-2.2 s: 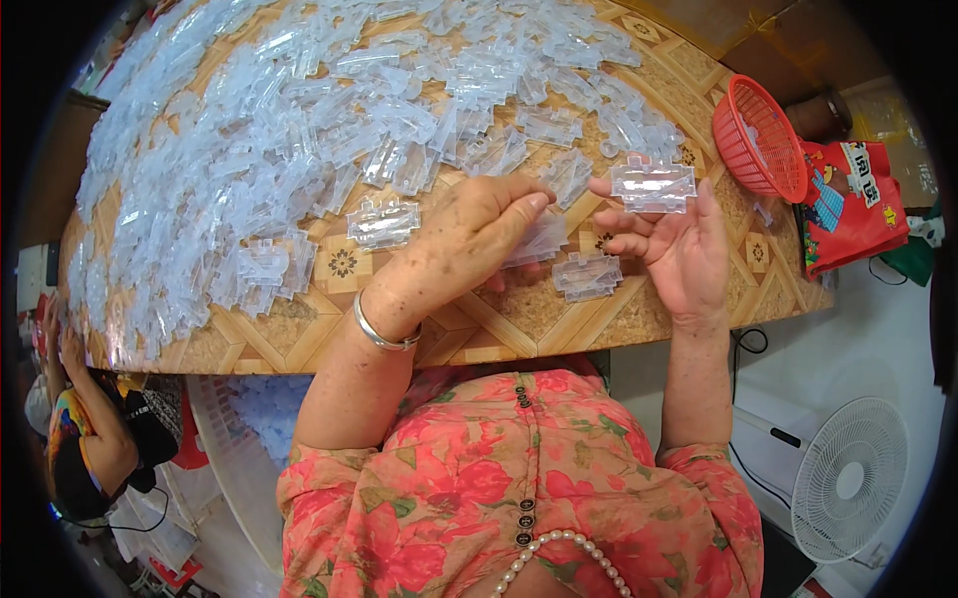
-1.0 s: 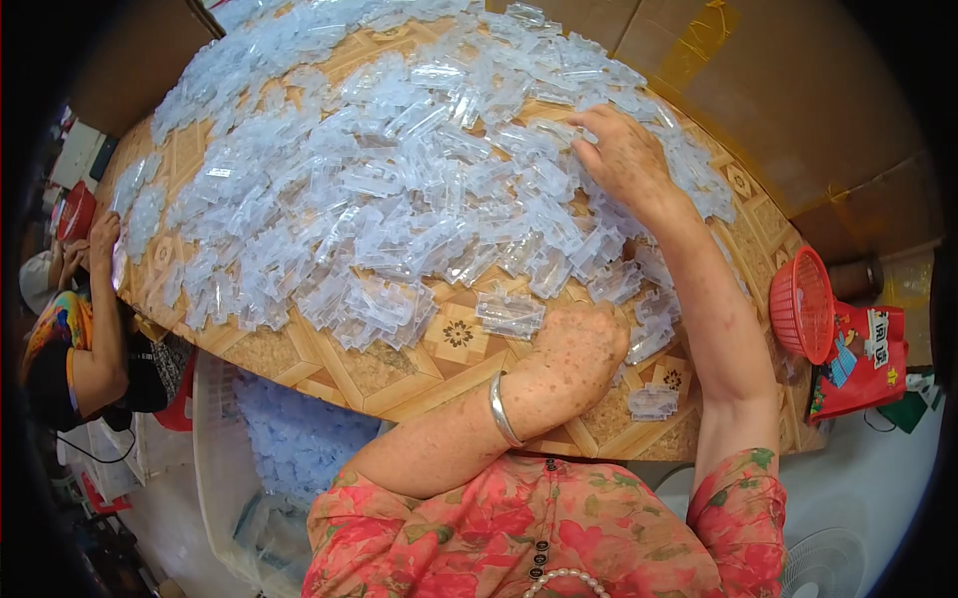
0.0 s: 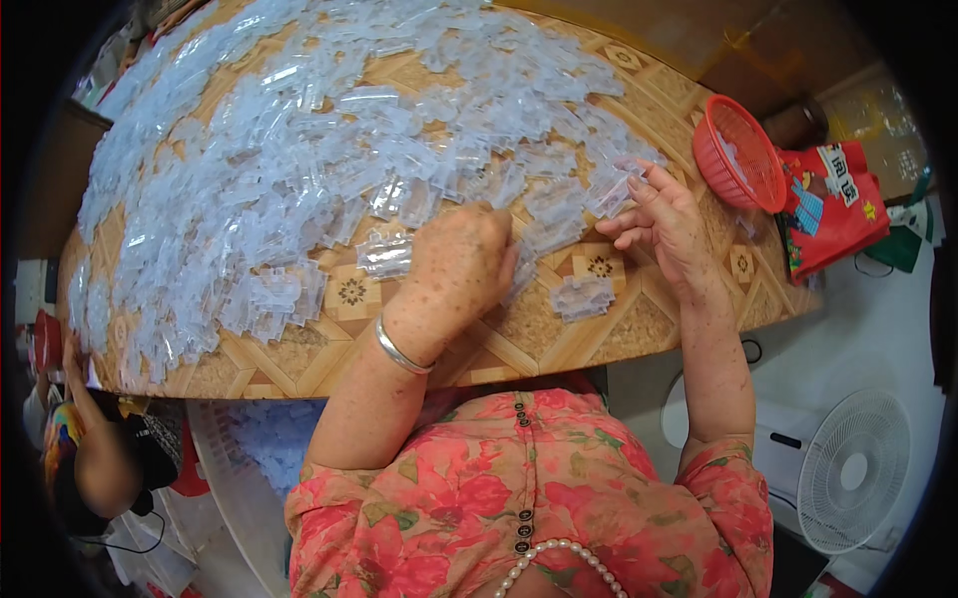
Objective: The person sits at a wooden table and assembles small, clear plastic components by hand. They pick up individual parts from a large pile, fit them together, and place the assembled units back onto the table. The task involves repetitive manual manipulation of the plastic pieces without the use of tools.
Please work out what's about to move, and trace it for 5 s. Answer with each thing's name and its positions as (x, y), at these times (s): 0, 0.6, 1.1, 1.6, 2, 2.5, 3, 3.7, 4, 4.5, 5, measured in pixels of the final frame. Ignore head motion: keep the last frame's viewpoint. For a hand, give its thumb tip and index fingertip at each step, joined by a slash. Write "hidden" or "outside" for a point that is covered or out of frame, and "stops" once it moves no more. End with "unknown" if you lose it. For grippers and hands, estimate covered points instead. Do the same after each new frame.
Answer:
clear plastic shell half: (615, 188) (634, 225) (619, 221) (570, 224) (572, 229) (569, 234) (569, 234) (567, 238) (566, 232) (577, 221) (590, 230)
clear plastic shell with hole: (519, 269) (519, 247) (543, 233) (558, 225) (568, 228) (565, 233) (566, 233) (563, 237) (563, 231) (574, 220) (588, 229)
left hand: (507, 247)/(494, 243) (509, 217)/(500, 226) (515, 193)/(528, 198) (533, 203)/(544, 207) (550, 209)/(571, 188) (556, 212)/(578, 190) (558, 211)/(583, 190) (558, 219)/(582, 193) (555, 210)/(575, 193) (547, 201)/(591, 191) (572, 237)/(593, 190)
right hand: (632, 174)/(612, 162) (646, 236)/(650, 219) (615, 252)/(632, 193) (549, 277)/(577, 179) (549, 285)/(584, 171) (549, 280)/(579, 176) (541, 280)/(586, 175) (542, 283)/(586, 181) (536, 277)/(581, 176) (536, 269)/(596, 171) (543, 278)/(609, 181)

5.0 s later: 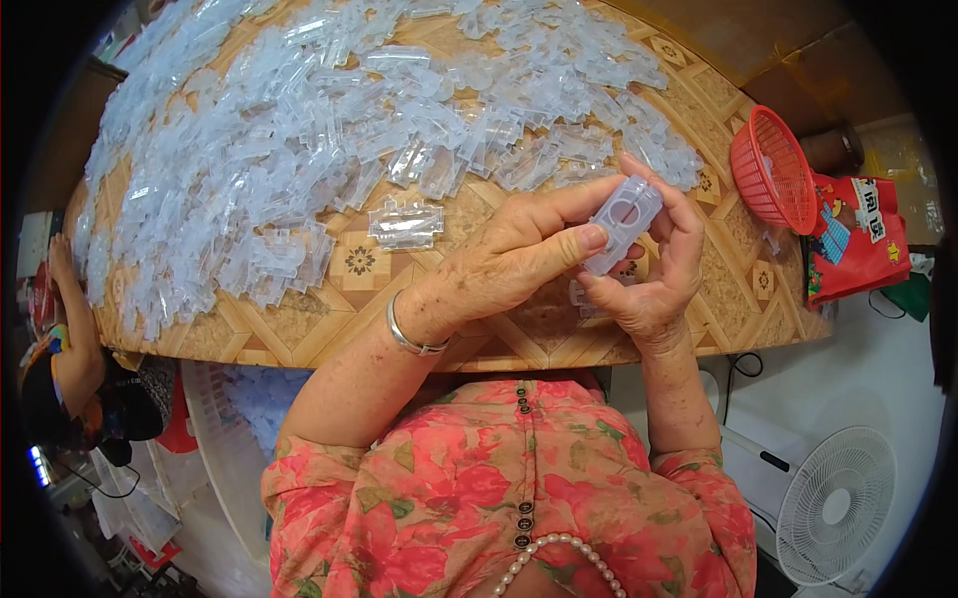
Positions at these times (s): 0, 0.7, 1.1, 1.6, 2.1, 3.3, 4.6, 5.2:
clear plastic shell half: (623, 226) (606, 215) (605, 234) (591, 221) (590, 224) (602, 249) (522, 301) (531, 298)
clear plastic shell with hole: (621, 224) (606, 215) (605, 234) (591, 221) (590, 224) (602, 249) (522, 301) (531, 298)
small round plastic cap: hidden hidden hidden (664, 194) (657, 233) hidden hidden hidden
left hand: (607, 231)/(631, 183) (607, 252)/(616, 174) (598, 258)/(608, 211) (584, 243)/(584, 202) (583, 245)/(587, 201) (588, 272)/(592, 226) (517, 318)/(509, 268) (533, 295)/(535, 278)
right hand: (566, 268)/(649, 176) (572, 240)/(639, 177) (610, 253)/(629, 212) (661, 211)/(668, 190) (664, 236)/(663, 230) (617, 260)/(623, 229) (562, 301)/(559, 262) (538, 287)/(537, 285)

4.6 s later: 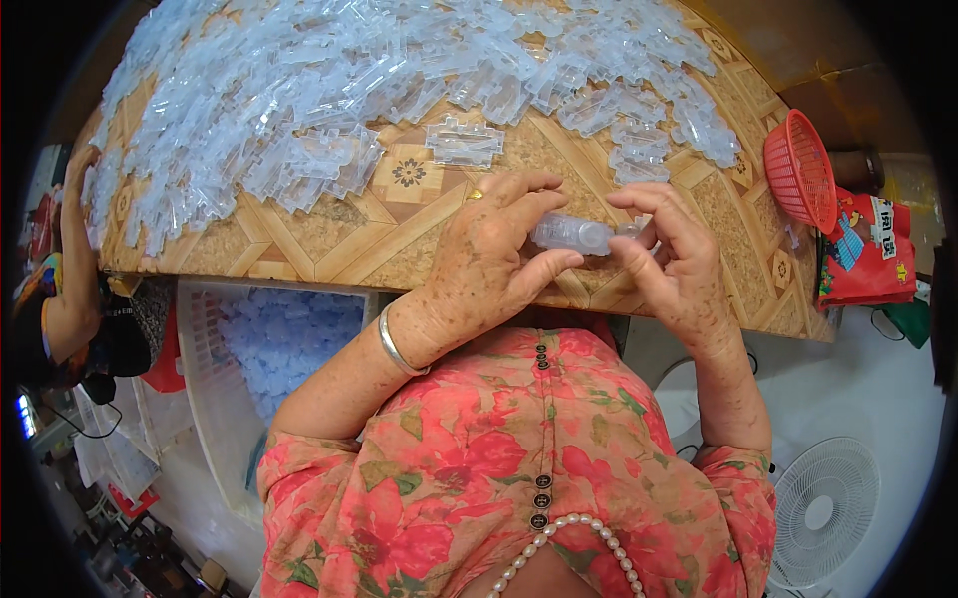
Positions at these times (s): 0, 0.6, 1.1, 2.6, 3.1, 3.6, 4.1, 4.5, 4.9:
clear plastic shell half: (464, 144) (464, 144) (464, 144) (472, 141) (499, 153) (529, 158) stops
clear plastic shell with hole: hidden hidden hidden hidden hidden hidden outside (499, 13) (618, 175)
clear plastic shell half: (664, 234) (664, 234) (664, 234) (664, 234) (646, 216) (639, 200) (640, 194) (643, 197) hidden
left hand: (566, 251)/(564, 201) (582, 232)/(584, 218) (579, 238)/(583, 225) (445, 167)/(448, 102) (476, 180)/(483, 129) outside outside (515, 14)/outside (634, 196)/(615, 142)
right hand: (613, 239)/(614, 201) (588, 225)/(583, 225) (579, 233)/(582, 228) (708, 215)/(702, 199) (647, 224)/(651, 211) (628, 227)/(636, 210) (625, 229)/(631, 213) (625, 226)/(633, 211) (615, 219)/(638, 176)

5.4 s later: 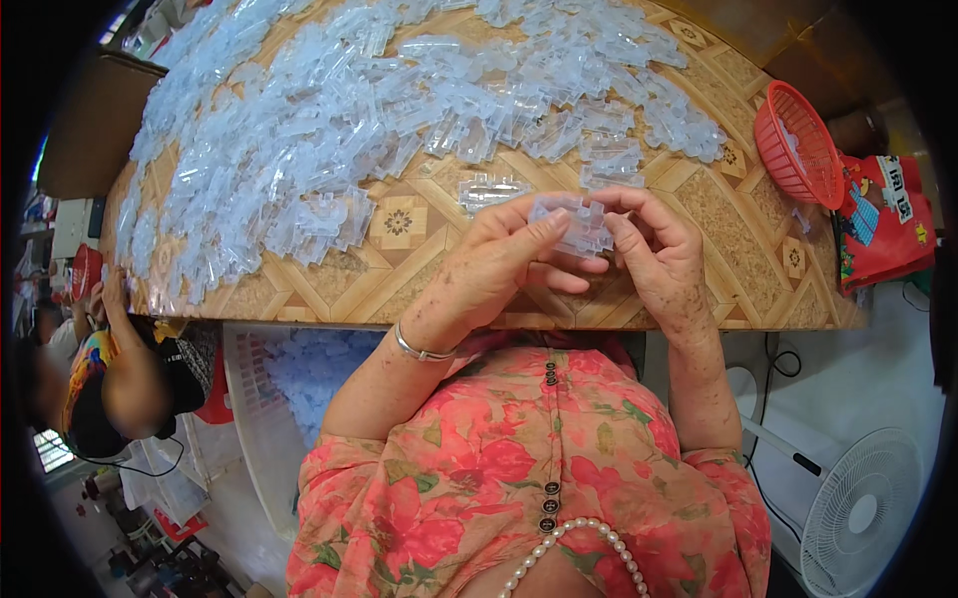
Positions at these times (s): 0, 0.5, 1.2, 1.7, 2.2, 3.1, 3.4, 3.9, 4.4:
clear plastic shell half: (493, 194) (493, 194) (548, 204) (591, 192) (597, 202) (596, 213) stops
clear plastic shell with hole: (572, 227) (418, 183) (513, 186) (573, 196) (588, 202) (594, 213) stops
left hand: (562, 212)/(588, 204) (351, 182)/(418, 144) (468, 178)/(507, 153) (544, 187)/(574, 146) (563, 203)/(577, 150) (576, 228)/(587, 156) (579, 234)/(588, 159) (583, 245)/(594, 170) (582, 246)/(592, 169)
right hand: (607, 220)/(598, 196) (536, 224)/(534, 170) (556, 231)/(546, 174) (570, 241)/(596, 175) (582, 249)/(611, 173) (573, 261)/(608, 161) (571, 263)/(612, 162) stops

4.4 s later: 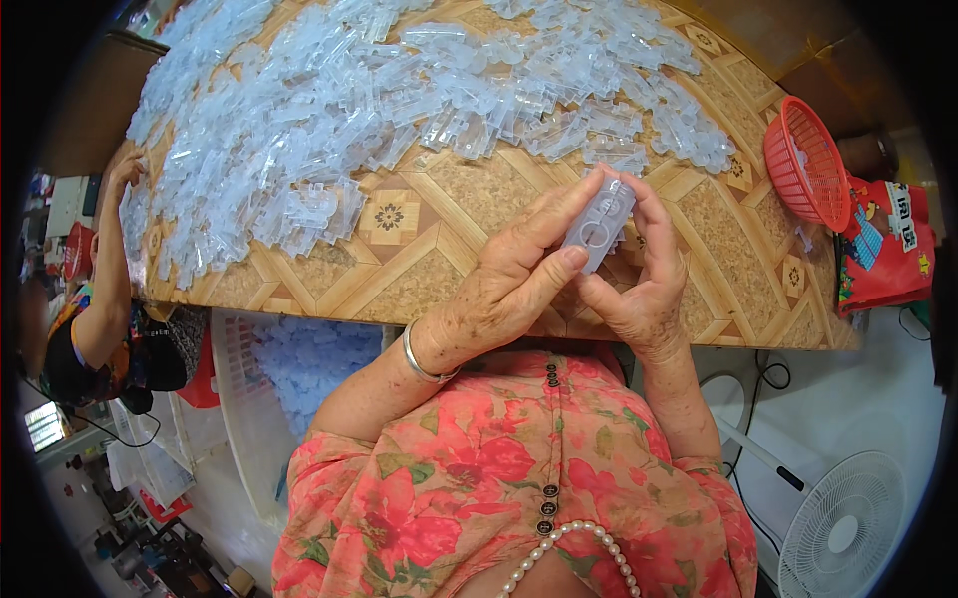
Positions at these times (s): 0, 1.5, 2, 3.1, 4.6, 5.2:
clear plastic shell half: (600, 224) (545, 250) (581, 249) (583, 265) (580, 265) (589, 274)
clear plastic shell with hole: (599, 224) (544, 251) (581, 249) (583, 265) (582, 263) (591, 276)
small round plastic cap: hidden hidden (692, 225) (649, 241) hidden hidden
left hand: (579, 255)/(594, 175) (527, 265)/(533, 228) (563, 263)/(574, 227) (561, 282)/(572, 240) (577, 272)/(583, 238) (587, 263)/(604, 253)
right hand: (569, 270)/(619, 174) (713, 180)/(714, 156) (692, 229)/(695, 214) (649, 260)/(658, 233) (605, 255)/(608, 243) (584, 261)/(592, 259)

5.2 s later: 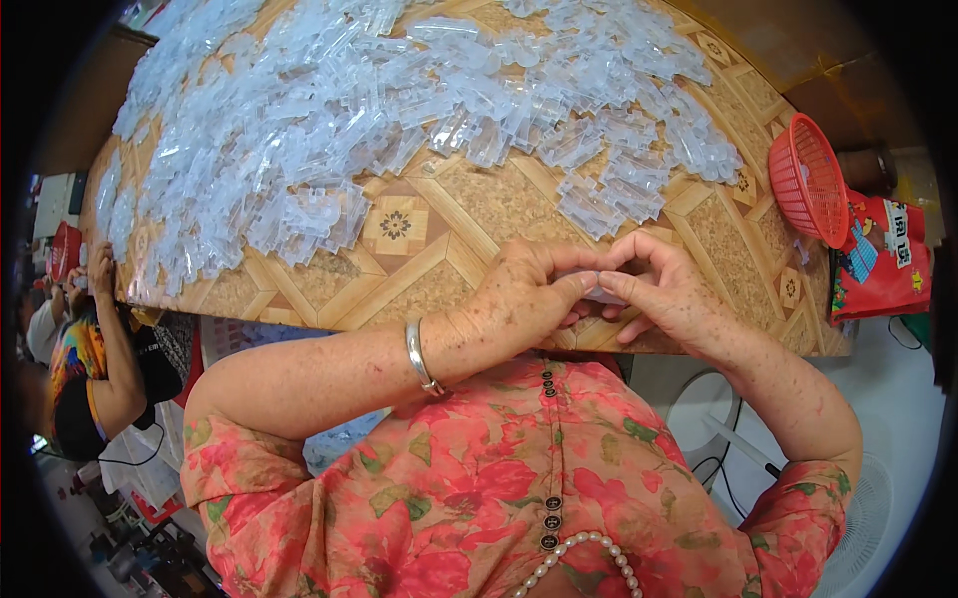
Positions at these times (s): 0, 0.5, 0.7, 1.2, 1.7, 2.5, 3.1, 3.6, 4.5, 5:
clear plastic shell half: hidden hidden hidden hidden hidden (509, 42) (576, 254) (581, 258) (582, 254) (583, 249)
clear plastic shell half: hidden hidden hidden hidden hidden hidden (630, 196) (635, 198) (643, 248) (638, 269)
left hand: (600, 277)/(614, 266) (601, 277)/(613, 268) (597, 276)/(610, 269) (266, 378)/(258, 350) (420, 67)/(443, 32) (487, 51)/(497, 52) (554, 264)/(543, 228) (564, 251)/(555, 199) (566, 276)/(581, 217) (570, 273)/(573, 221)
right hand: (595, 274)/(601, 270) (593, 272)/(603, 269) (609, 262)/(610, 255) (620, 262)/(608, 257) (629, 270)/(621, 263) (629, 272)/(621, 267) (643, 250)/(654, 227) (644, 224)/(664, 195) (636, 274)/(663, 216) (628, 300)/(645, 225)

